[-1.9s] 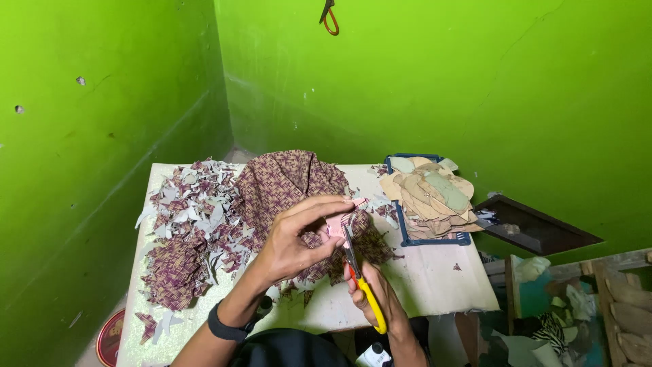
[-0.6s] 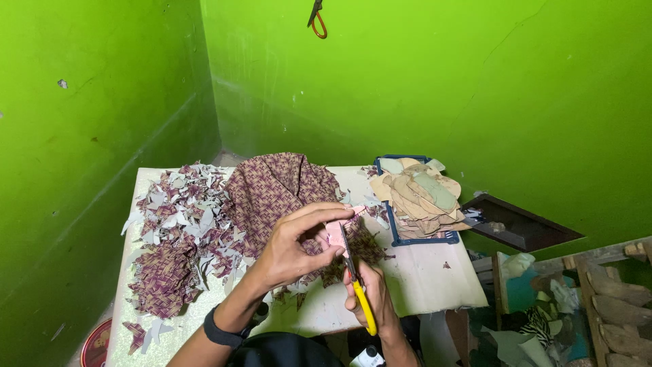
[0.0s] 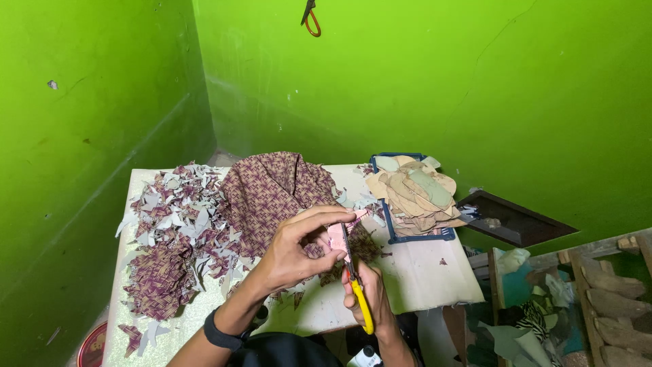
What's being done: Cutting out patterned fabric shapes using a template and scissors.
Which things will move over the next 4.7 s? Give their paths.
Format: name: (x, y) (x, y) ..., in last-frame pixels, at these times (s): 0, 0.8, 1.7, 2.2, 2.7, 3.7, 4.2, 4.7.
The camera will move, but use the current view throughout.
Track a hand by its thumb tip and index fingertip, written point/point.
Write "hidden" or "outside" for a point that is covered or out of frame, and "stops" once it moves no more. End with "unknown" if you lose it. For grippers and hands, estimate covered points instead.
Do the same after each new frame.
scissors with yellow and red handles: (354, 275) (380, 256) (371, 254) (362, 299) (360, 301) (356, 301) (356, 306) (367, 316)
small pink template: (339, 232) (313, 260) (307, 262) (284, 243) (297, 264) (302, 268) (306, 274) (326, 282)
small purple patterned fabric cutout: (349, 226) (324, 262) (316, 268) (291, 251) (300, 274) (302, 280) (306, 285) (321, 291)
left hand: (338, 255)/(350, 216) (296, 285)/(330, 255) (296, 288)/(334, 261) (260, 268)/(309, 242) (271, 287)/(322, 270) (279, 290)/(331, 276) (281, 298)/(335, 286) (300, 300)/(352, 296)
right hand: (346, 301)/(348, 282) (348, 271)/(358, 260) (339, 266)/(350, 261) (378, 321)/(362, 315) (369, 324)/(354, 309) (378, 327)/(360, 313) (360, 321)/(363, 314) (365, 331)/(371, 325)

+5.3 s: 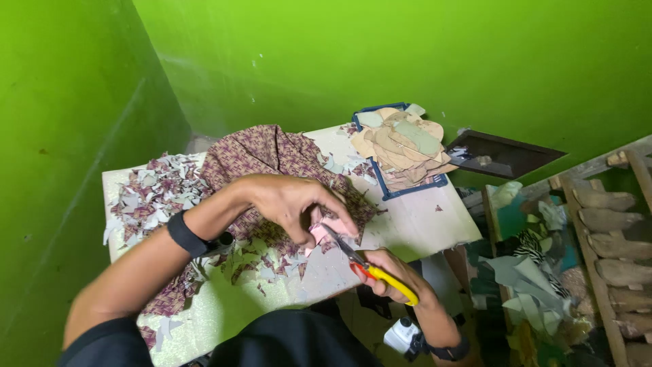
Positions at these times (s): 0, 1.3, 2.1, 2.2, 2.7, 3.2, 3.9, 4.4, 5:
scissors with yellow and red handles: (366, 266) (377, 231) (397, 182) (404, 182) (395, 181) (385, 186) (412, 174) (421, 178) (420, 178)
small pink template: (324, 230) (358, 221) (361, 157) (360, 149) hidden hidden hidden hidden hidden
small purple patterned fabric cutout: (324, 241) (364, 222) (362, 155) (360, 147) (348, 132) (350, 135) (379, 143) (393, 146) (394, 147)
left hand: (304, 252)/(355, 235) (357, 225)/(360, 224) (364, 163)/(358, 160) (363, 153)/(359, 153) (351, 138)/(344, 139) (354, 141)/(347, 146) (384, 154)/(377, 153) (397, 161)/(389, 159) (400, 158)/(394, 157)
right hand: (381, 289)/(368, 277) (358, 232)/(369, 228) (386, 192)/(390, 191) (395, 193)/(399, 188) (401, 193)/(388, 188) (386, 199)/(386, 193) (406, 189)/(403, 176) (412, 197)/(408, 175) (416, 199)/(405, 179)

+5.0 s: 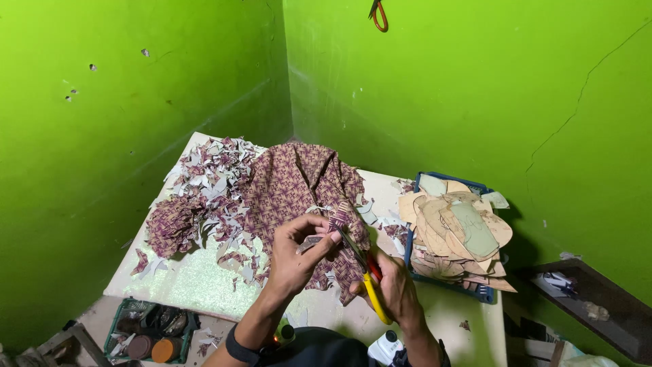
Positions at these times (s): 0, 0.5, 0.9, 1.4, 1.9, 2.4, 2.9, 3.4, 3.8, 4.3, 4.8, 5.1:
scissors with yellow and red handles: (366, 267) (369, 266) (370, 265) (371, 264) (381, 262) (349, 297) (339, 301) (348, 304) (348, 304) (348, 304) (348, 304) (365, 304)
small pink template: hidden hidden hidden hidden hidden hidden hidden (199, 250) (163, 244) (122, 237) (203, 246) (282, 266)
small purple patterned fabric cutout: (337, 222) (344, 219) (345, 225) (346, 226) (336, 218) (280, 258) (245, 264) (201, 250) (165, 236) (162, 218) hidden hidden
left hand: (336, 236)/(334, 232) (340, 233)/(339, 233) (343, 234)/(341, 231) (343, 231)/(342, 232) (334, 229)/(333, 231) (274, 253)/(277, 254) (244, 261)/(244, 266) (189, 256)/(192, 255) (147, 242)/(148, 243) (121, 228)/(125, 229) (206, 248)/(206, 252) (282, 266)/(281, 264)
right hand: (347, 286)/(368, 259) (347, 280)/(376, 262) (366, 264)/(377, 260) (350, 274)/(376, 264) (363, 277)/(383, 267) (350, 309)/(358, 288) (354, 306)/(356, 307) (215, 268)/(217, 255) (166, 234)/(170, 232) (161, 225)/(172, 214) (281, 287)/(292, 281) (365, 320)/(371, 304)

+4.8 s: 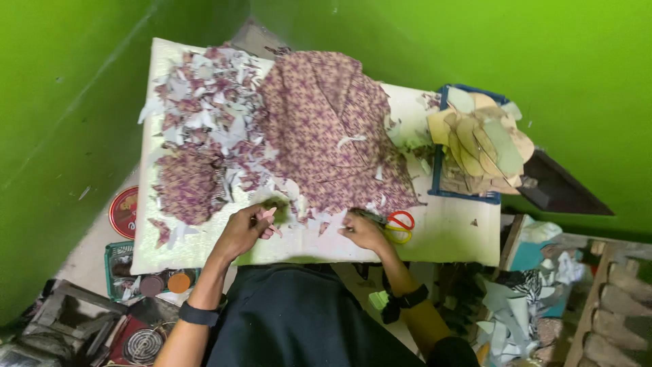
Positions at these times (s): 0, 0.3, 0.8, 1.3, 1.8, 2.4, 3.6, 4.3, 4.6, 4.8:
scissors with yellow and red handles: (389, 222) (403, 223) (406, 228) (439, 192) (440, 190) (435, 182) (469, 172) (443, 178) (415, 189) (405, 204)
small pink template: (266, 217) (350, 216) (399, 209) (429, 204) (427, 202) hidden hidden hidden hidden hidden
large purple patterned fabric sheet: (331, 135) (331, 135) (331, 135) (331, 135) (331, 135) (331, 144) (346, 158) (325, 155) (332, 149) (329, 155)
left hand: (272, 219)/(269, 221) (352, 216)/(348, 214) (396, 208)/(390, 204) (431, 207)/(423, 205) (427, 204)/(421, 202) (407, 190)/(392, 173) (346, 201)/(330, 171) (218, 196)/(217, 184) (250, 193)/(280, 210) (291, 193)/(305, 213)
right hand: (339, 231)/(344, 222) (412, 238)/(415, 225) (424, 234)/(426, 222) (435, 207)/(444, 203) (452, 191)/(440, 202) (434, 199)/(438, 190) (462, 212)/(466, 200) (423, 206)/(432, 197) (400, 215)/(404, 206) (390, 228)/(394, 219)

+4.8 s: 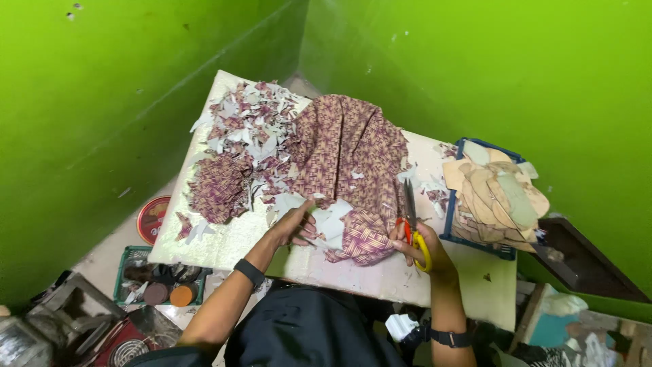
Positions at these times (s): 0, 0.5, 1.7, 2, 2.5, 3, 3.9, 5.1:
scissors with yellow and red handles: (414, 227) (428, 221) (377, 265) (382, 245) (435, 182) (362, 168) (339, 185) (337, 183)
small pink template: hidden hidden hidden hidden hidden (331, 207) (316, 215) (321, 213)
large purple patterned fabric sheet: (348, 175) (353, 172) (344, 186) (344, 181) (339, 182) (347, 175) (364, 172) (368, 176)
left hand: (308, 197)/(315, 223) (312, 181)/(314, 174) (270, 164)/(319, 166) (313, 194)/(323, 199) (317, 213)/(317, 213) (317, 213)/(308, 199) (316, 228)/(318, 205) (321, 216)/(322, 200)
right hand: (396, 244)/(401, 236) (411, 236)/(418, 232) (359, 281)/(358, 264) (381, 256)/(377, 242) (401, 209)/(407, 200) (335, 192)/(349, 183) (337, 211)/(335, 190) (335, 206)/(339, 188)

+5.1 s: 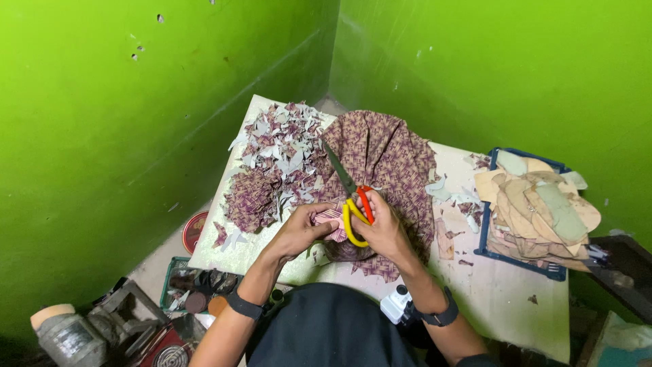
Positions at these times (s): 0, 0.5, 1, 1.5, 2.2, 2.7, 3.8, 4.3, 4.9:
scissors with yellow and red handles: (352, 195) (384, 188) (399, 188) (393, 197) (397, 202) (412, 209) (504, 195) (511, 225) (567, 211)
small pink template: (337, 224) (350, 202) (355, 209) (351, 218) (352, 216) (375, 230) (451, 213) (490, 220) (477, 215)
large purple patterned fabric sheet: (377, 186) (372, 189) (377, 188) (378, 191) (386, 192) (380, 189) (438, 193) (460, 201) (465, 195)
left hand: (337, 227)/(339, 211) (344, 212)/(344, 198) (349, 222)/(345, 209) (345, 227)/(340, 210) (343, 228)/(343, 211) (363, 238)/(367, 231) (441, 228)/(443, 227) (484, 235)/(485, 228) (474, 231)/(469, 229)
right hand: (350, 217)/(354, 199) (361, 206)/(366, 198) (361, 208)/(380, 199) (358, 218)/(378, 203) (376, 217)/(380, 214) (384, 233)/(398, 222) (501, 205)/(515, 194) (495, 234)/(508, 231) (551, 222)/(567, 216)

